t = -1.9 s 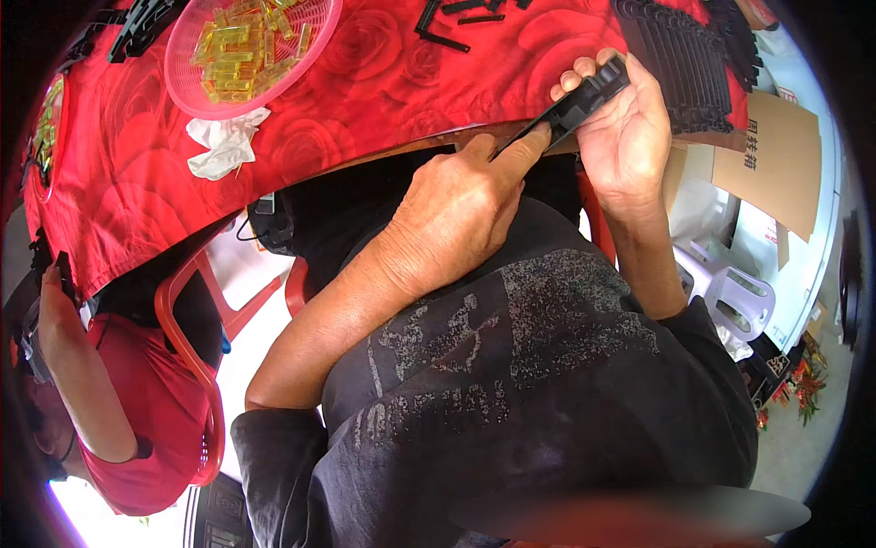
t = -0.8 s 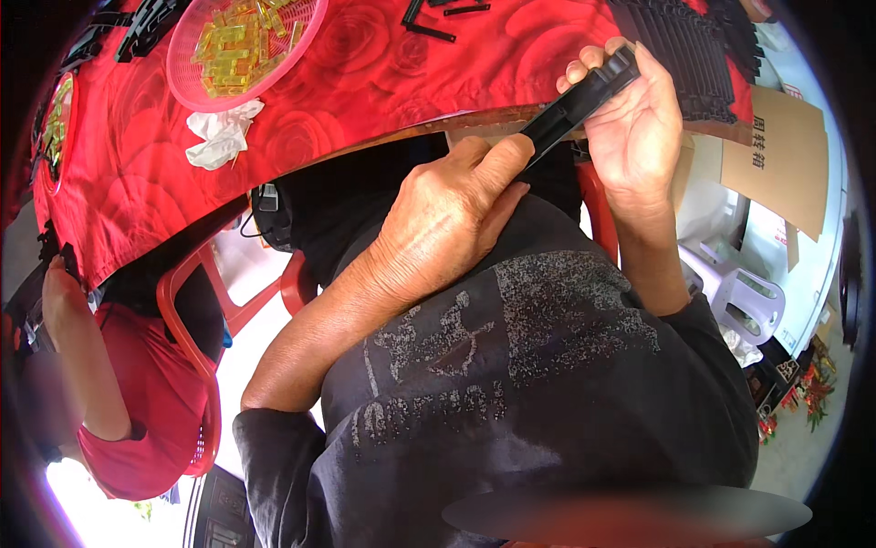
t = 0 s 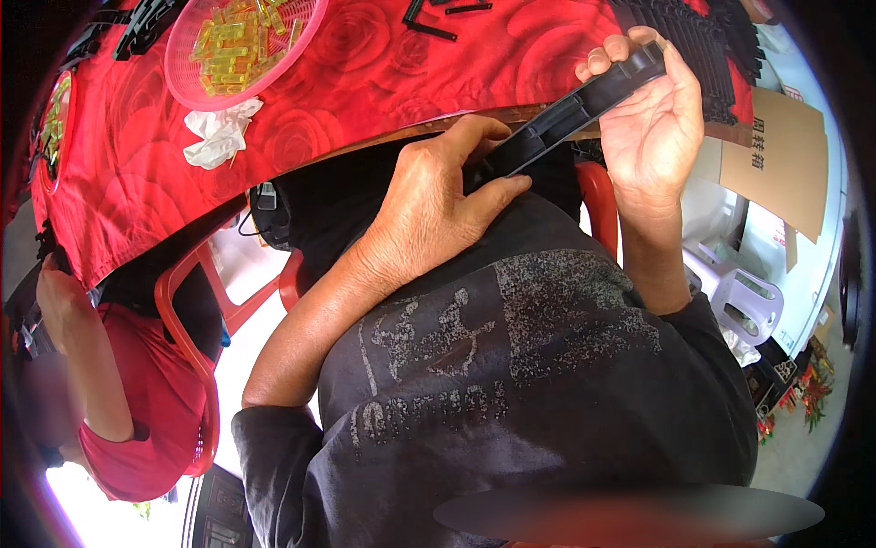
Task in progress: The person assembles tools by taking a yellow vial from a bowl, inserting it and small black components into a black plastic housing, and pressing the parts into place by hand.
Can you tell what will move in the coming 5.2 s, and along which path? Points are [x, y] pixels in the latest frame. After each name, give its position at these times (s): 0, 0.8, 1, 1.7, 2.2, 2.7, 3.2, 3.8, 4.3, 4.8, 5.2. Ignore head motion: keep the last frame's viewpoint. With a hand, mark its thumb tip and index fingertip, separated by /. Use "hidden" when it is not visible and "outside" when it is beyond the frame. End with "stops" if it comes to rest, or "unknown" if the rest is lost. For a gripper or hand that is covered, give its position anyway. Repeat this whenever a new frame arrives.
black plastic level housing: [564, 118] [569, 117] [567, 119] [561, 121] [554, 133] [558, 124] [549, 113] [549, 112] [540, 110] [538, 112] [568, 119]
left hand: [518, 189]/[498, 135] [532, 141]/[527, 149] [540, 132]/[531, 150] [533, 133]/[527, 137] [525, 143]/[512, 141] [523, 148]/[499, 159] [515, 128]/[497, 159] [523, 129]/[505, 152] [511, 131]/[498, 147] [511, 139]/[502, 150] [543, 142]/[523, 130]
right hand: [676, 60]/[634, 35] [685, 68]/[625, 17] [683, 69]/[616, 18] [666, 68]/[604, 34] [655, 77]/[609, 71] [669, 68]/[626, 59] [654, 49]/[611, 48] [649, 54]/[604, 54] [630, 46]/[589, 50] [620, 37]/[582, 49] [681, 48]/[643, 67]

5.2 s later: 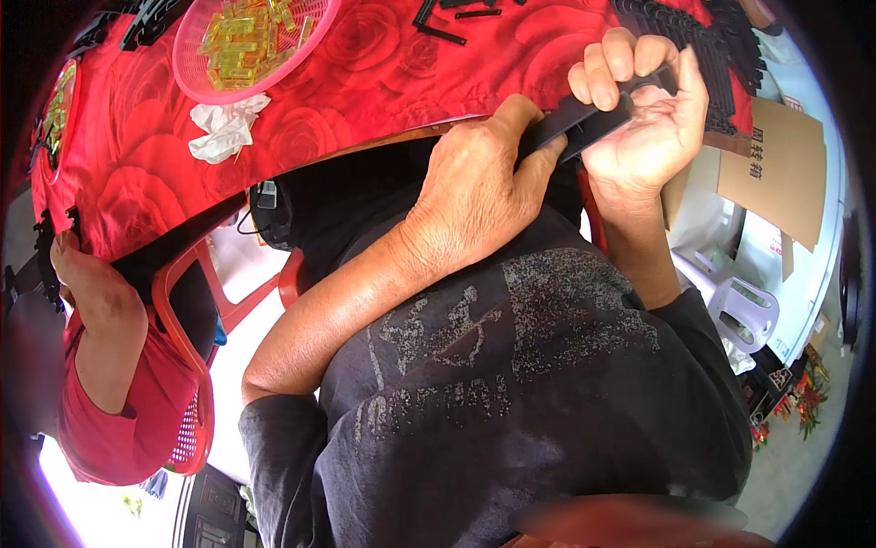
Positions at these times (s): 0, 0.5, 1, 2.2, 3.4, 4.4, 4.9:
black plastic level housing: [575, 126] [669, 86] [640, 60] [612, 100] [632, 59] [667, 59] [662, 44]
left hand: [549, 147]/[529, 136] [588, 200]/[567, 122] [574, 200]/[573, 118] [520, 135]/[500, 148] [526, 136]/[563, 91] [527, 107]/[540, 82] [521, 138]/[531, 118]
right hand: [688, 61]/[651, 78] [711, 61]/[695, 81] [721, 65]/[699, 78] [629, 31]/[613, 76] [618, 7]/[582, 22] [678, 124]/[668, 119] [649, 126]/[664, 111]

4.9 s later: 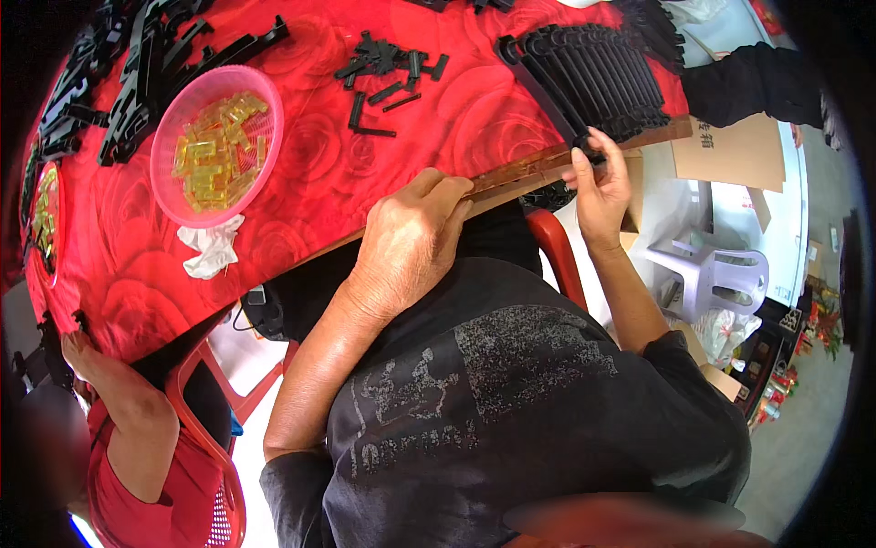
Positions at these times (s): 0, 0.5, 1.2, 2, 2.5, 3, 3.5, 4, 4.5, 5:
black plastic level housing: hidden hidden outside outside [433, 68] [445, 78] [399, 112] [395, 135] [395, 138] [403, 124]
yellow vial: hidden hidden hidden hidden hidden hidden [291, 118] [379, 129] [390, 143] [400, 136]
left hand: [459, 208]/[464, 188] [465, 218]/[468, 200] [467, 231]/[466, 215] [453, 230]/[450, 214] [253, 131]/[246, 128] [254, 146]/[251, 142] [280, 112]/[281, 96] [371, 122]/[365, 114] [375, 131]/[368, 124] [378, 127]/[373, 120]
right hand: [578, 151]/[589, 132] [546, 129]/[565, 100] [469, 14]/outside [445, 19]/[460, 14] [486, 126]/[446, 101] [478, 139]/[441, 96] [449, 161]/[420, 109] [438, 166]/[410, 124] [432, 159]/[410, 122] [430, 162]/[419, 112]

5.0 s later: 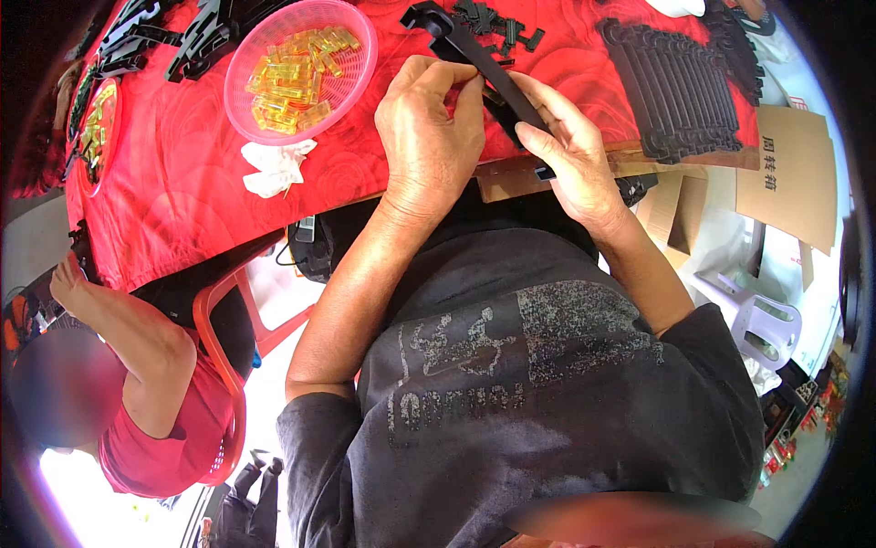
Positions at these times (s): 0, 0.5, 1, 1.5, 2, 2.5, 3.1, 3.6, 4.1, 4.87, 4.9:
black plastic level housing: [495, 85] [502, 83] [510, 79] [520, 78] [522, 87] [526, 89] [526, 91] [528, 93] [531, 107] stops
yellow vial: [491, 96] [504, 92] [510, 82] [516, 81] [519, 96] [521, 90] [522, 93] [526, 94] [527, 109] hidden hidden
left hand: [471, 82]/[467, 75] [475, 101]/[476, 67] [497, 100]/[455, 56] [524, 159]/[525, 94] [527, 166]/[529, 101] [531, 108]/[513, 93] [523, 101]/[516, 109] [527, 112]/[519, 107] [524, 181]/[538, 128] [527, 185]/[532, 137] [528, 183]/[533, 136]
right hand: [518, 127]/[511, 79] [528, 122]/[521, 75] [543, 119]/[527, 78] [549, 122]/[538, 79] [548, 123]/[536, 86] [543, 130]/[535, 90] [536, 150]/[533, 106] [537, 151]/[537, 101] [543, 157]/[539, 114] stops

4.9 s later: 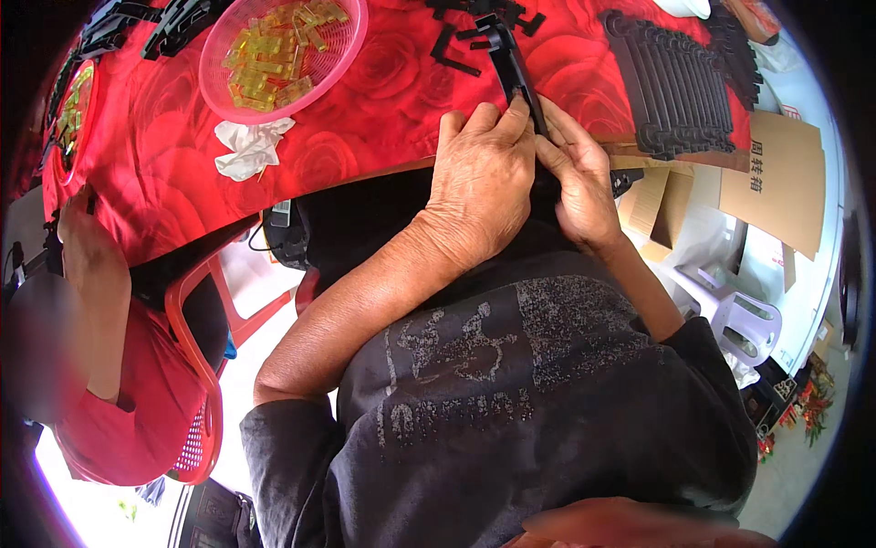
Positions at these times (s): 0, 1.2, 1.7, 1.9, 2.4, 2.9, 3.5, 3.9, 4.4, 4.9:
black plastic level housing: [523, 96] [522, 102] [520, 101] [522, 101] [522, 102] [525, 101] [540, 96] [542, 94] [539, 95] [542, 103]
yellow vial: hidden [520, 106] [516, 104] hidden hidden hidden hidden hidden hidden [538, 107]
left hand: [517, 170]/[526, 122] [517, 124]/[508, 106] [509, 119]/[509, 110] [511, 121]/[511, 112] [513, 105]/[507, 89] [509, 106]/[507, 94] [525, 141]/[515, 78] [570, 170]/[538, 93] [563, 166]/[534, 94] [564, 181]/[537, 125]
right hand: [532, 139]/[531, 97] [536, 141]/[527, 93] [518, 154]/[524, 97] [520, 157]/[525, 102] [520, 160]/[527, 103] [514, 165]/[532, 103] [527, 156]/[543, 98] [544, 165]/[563, 96] [541, 160]/[557, 97] [536, 158]/[559, 95]

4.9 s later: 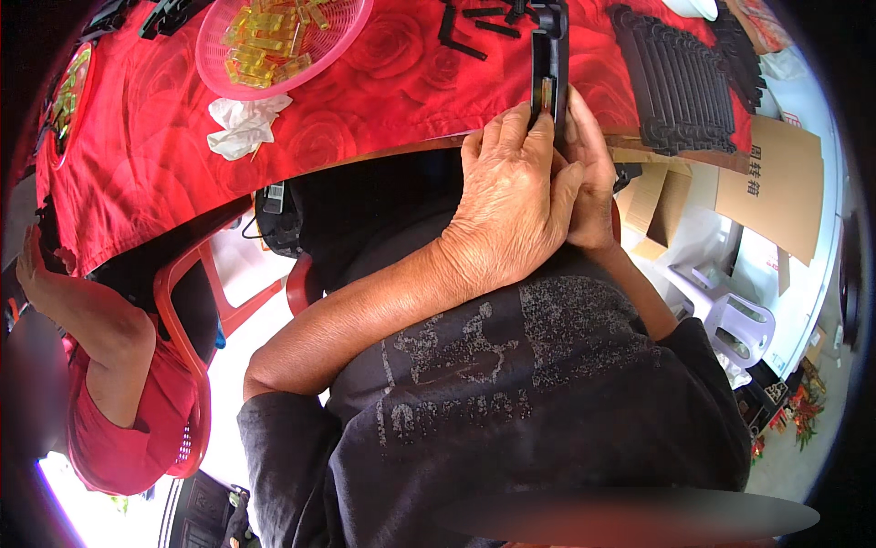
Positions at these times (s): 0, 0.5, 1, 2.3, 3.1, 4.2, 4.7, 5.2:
black plastic level housing: [550, 90] [557, 103] [560, 92] [535, 120] [534, 132] [528, 126] [517, 130] [564, 102]
yellow vial: [546, 95] [556, 107] [557, 93] [545, 137] hidden [546, 151] [533, 150] [569, 111]
left hand: [570, 170]/[544, 113] [570, 184]/[552, 125] [572, 167]/[552, 95] [520, 41]/[503, 44] [519, 80]/[511, 93] [503, 68]/[494, 81] [481, 60]/[479, 72] [449, 42]/[452, 34]
right hand: [542, 146]/[567, 84] [551, 162]/[567, 99] [556, 151]/[572, 92] [561, 178]/[559, 109] [546, 157]/[542, 141] [562, 157]/[552, 131] [562, 186]/[536, 121] [603, 154]/[583, 103]

